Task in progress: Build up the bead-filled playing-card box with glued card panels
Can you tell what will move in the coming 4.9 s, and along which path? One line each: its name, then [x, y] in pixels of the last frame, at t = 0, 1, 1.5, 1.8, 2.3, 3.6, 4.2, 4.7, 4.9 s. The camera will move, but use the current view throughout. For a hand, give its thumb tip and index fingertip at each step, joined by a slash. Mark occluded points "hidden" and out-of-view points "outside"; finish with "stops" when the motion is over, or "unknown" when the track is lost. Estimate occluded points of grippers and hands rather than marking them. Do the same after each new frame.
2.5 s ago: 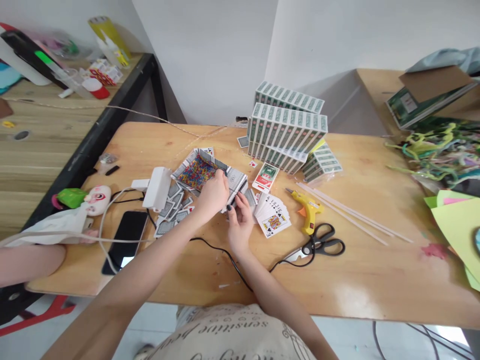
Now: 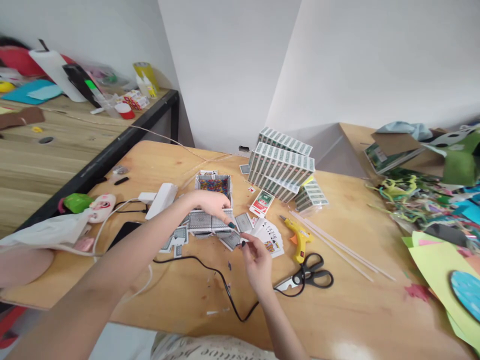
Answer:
bead-filled playing-card box: [211, 202] [225, 202] [227, 201] [226, 199] [235, 201] [231, 202] stops
yellow hot glue gun: [299, 236] [299, 236] [299, 236] [300, 231] [298, 228] [275, 233] [271, 234] [246, 228] [246, 227]
left hand: [231, 227]/[225, 220] [233, 223]/[228, 223] [235, 223]/[231, 219] [232, 223]/[235, 221] [225, 223]/[234, 221] [219, 224]/[218, 210] [213, 225]/[215, 217] [201, 230]/[205, 226] [190, 230]/[195, 224]
right hand: [245, 245]/[242, 235] [228, 239]/[233, 234] [283, 235]/[287, 234] [294, 237]/[307, 239] [290, 233]/[310, 235] [268, 238]/[288, 225] [267, 239]/[282, 225] [248, 236]/[253, 219] [248, 236]/[253, 219]

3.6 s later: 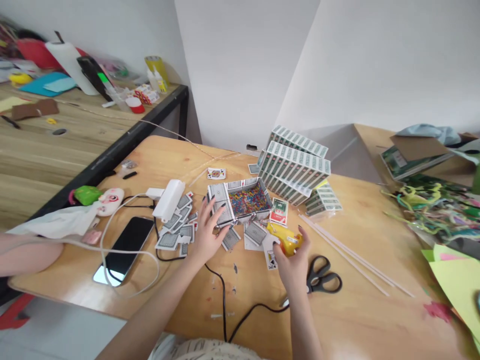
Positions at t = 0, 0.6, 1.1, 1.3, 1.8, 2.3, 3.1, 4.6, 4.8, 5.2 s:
yellow hot glue gun: [287, 238] [282, 239] [257, 230] [257, 230] [255, 230] [254, 227] [248, 227] [312, 237] [305, 234] [307, 233]
left hand: [226, 224]/[226, 209] [220, 225]/[223, 216] [208, 229]/[212, 225] [197, 229]/[202, 223] [214, 229]/[211, 211] [219, 227]/[224, 210] [221, 228]/[224, 210] [229, 219]/[234, 216] stops
right hand: [277, 242]/[299, 229] [276, 243]/[292, 229] [256, 238]/[262, 221] [256, 238]/[263, 221] [254, 236]/[261, 223] [259, 239]/[257, 221] [256, 239]/[247, 220] [304, 243]/[324, 234] [298, 240]/[323, 233] [304, 239]/[333, 236]

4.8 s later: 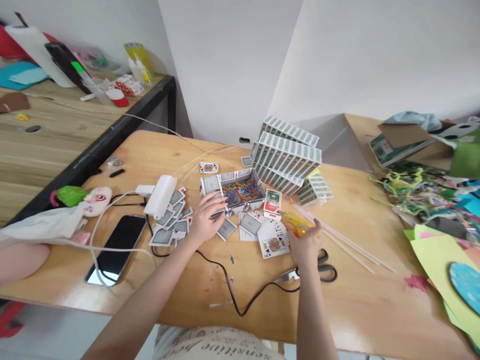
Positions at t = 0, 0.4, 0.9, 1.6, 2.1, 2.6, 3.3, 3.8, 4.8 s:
yellow hot glue gun: [299, 223] [300, 222] [301, 233] stops
grey-backed folded card panel: [227, 230] [227, 230] [227, 230] [223, 231] [223, 229] [236, 229] [250, 183] stops
left hand: [224, 211]/[228, 208] [224, 212]/[228, 208] [222, 212]/[226, 206] [220, 212]/[223, 208] [216, 213]/[219, 208] stops
right hand: [292, 229]/[316, 220] [298, 228]/[325, 223] [260, 217]/[264, 202] [216, 241]/[225, 223] [220, 236]/[226, 222] [238, 243]/[240, 225] [244, 186]/[257, 187] stops

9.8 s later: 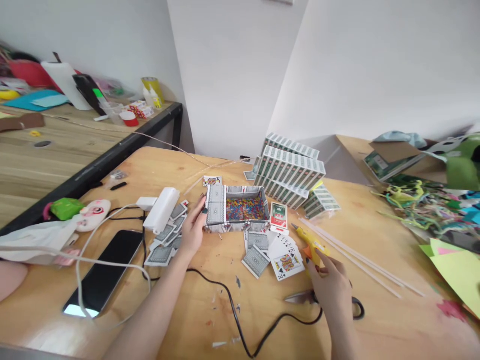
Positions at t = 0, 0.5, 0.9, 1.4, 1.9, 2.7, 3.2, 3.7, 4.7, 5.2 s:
grey-backed folded card panel: [256, 262] [256, 262] [256, 262] [256, 262] [256, 262] [256, 262] [253, 263] [252, 261] [249, 245] [244, 240]
king playing card: [287, 265] [287, 265] [287, 265] [287, 265] [287, 265] [287, 265] [286, 264] [284, 263] [279, 237] [279, 234]
left hand: [206, 212]/[208, 198] [206, 213]/[207, 202] [205, 214]/[206, 204] [200, 214]/[207, 205] [210, 229]/[217, 224] [241, 249]/[245, 247] [250, 272]/[254, 246] [251, 274]/[248, 251] [243, 247]/[249, 239] [248, 244]/[240, 246]
right hand: [312, 261]/[317, 253] [308, 267]/[312, 259] [309, 269]/[311, 267] [291, 263]/[296, 256] [263, 239]/[267, 226] [284, 239]/[283, 241] [258, 253]/[261, 243] [285, 268]/[283, 244] [285, 245]/[282, 245] [287, 244]/[284, 245]

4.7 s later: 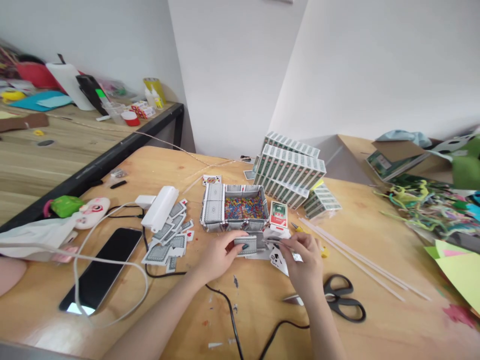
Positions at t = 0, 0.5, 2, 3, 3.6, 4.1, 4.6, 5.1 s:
grey-backed folded card panel: [246, 244] [241, 239] [237, 249] [234, 242] [231, 239] [219, 230] stops
grey-backed folded card panel: [259, 241] [259, 241] hidden [262, 243] [257, 251] [259, 241] stops
king playing card: [277, 236] [277, 233] [259, 251] [246, 240] [244, 238] [234, 225] stops
left hand: [240, 246]/[246, 238] [245, 243]/[237, 245] [238, 241]/[239, 237] [233, 236]/[238, 232] [226, 230]/[234, 229] [213, 220]/[218, 216] stops
right hand: [283, 244]/[280, 244] [285, 242]/[281, 244] [264, 257]/[267, 267] [259, 250]/[259, 236] [249, 254]/[255, 239] [261, 255]/[266, 234] stops

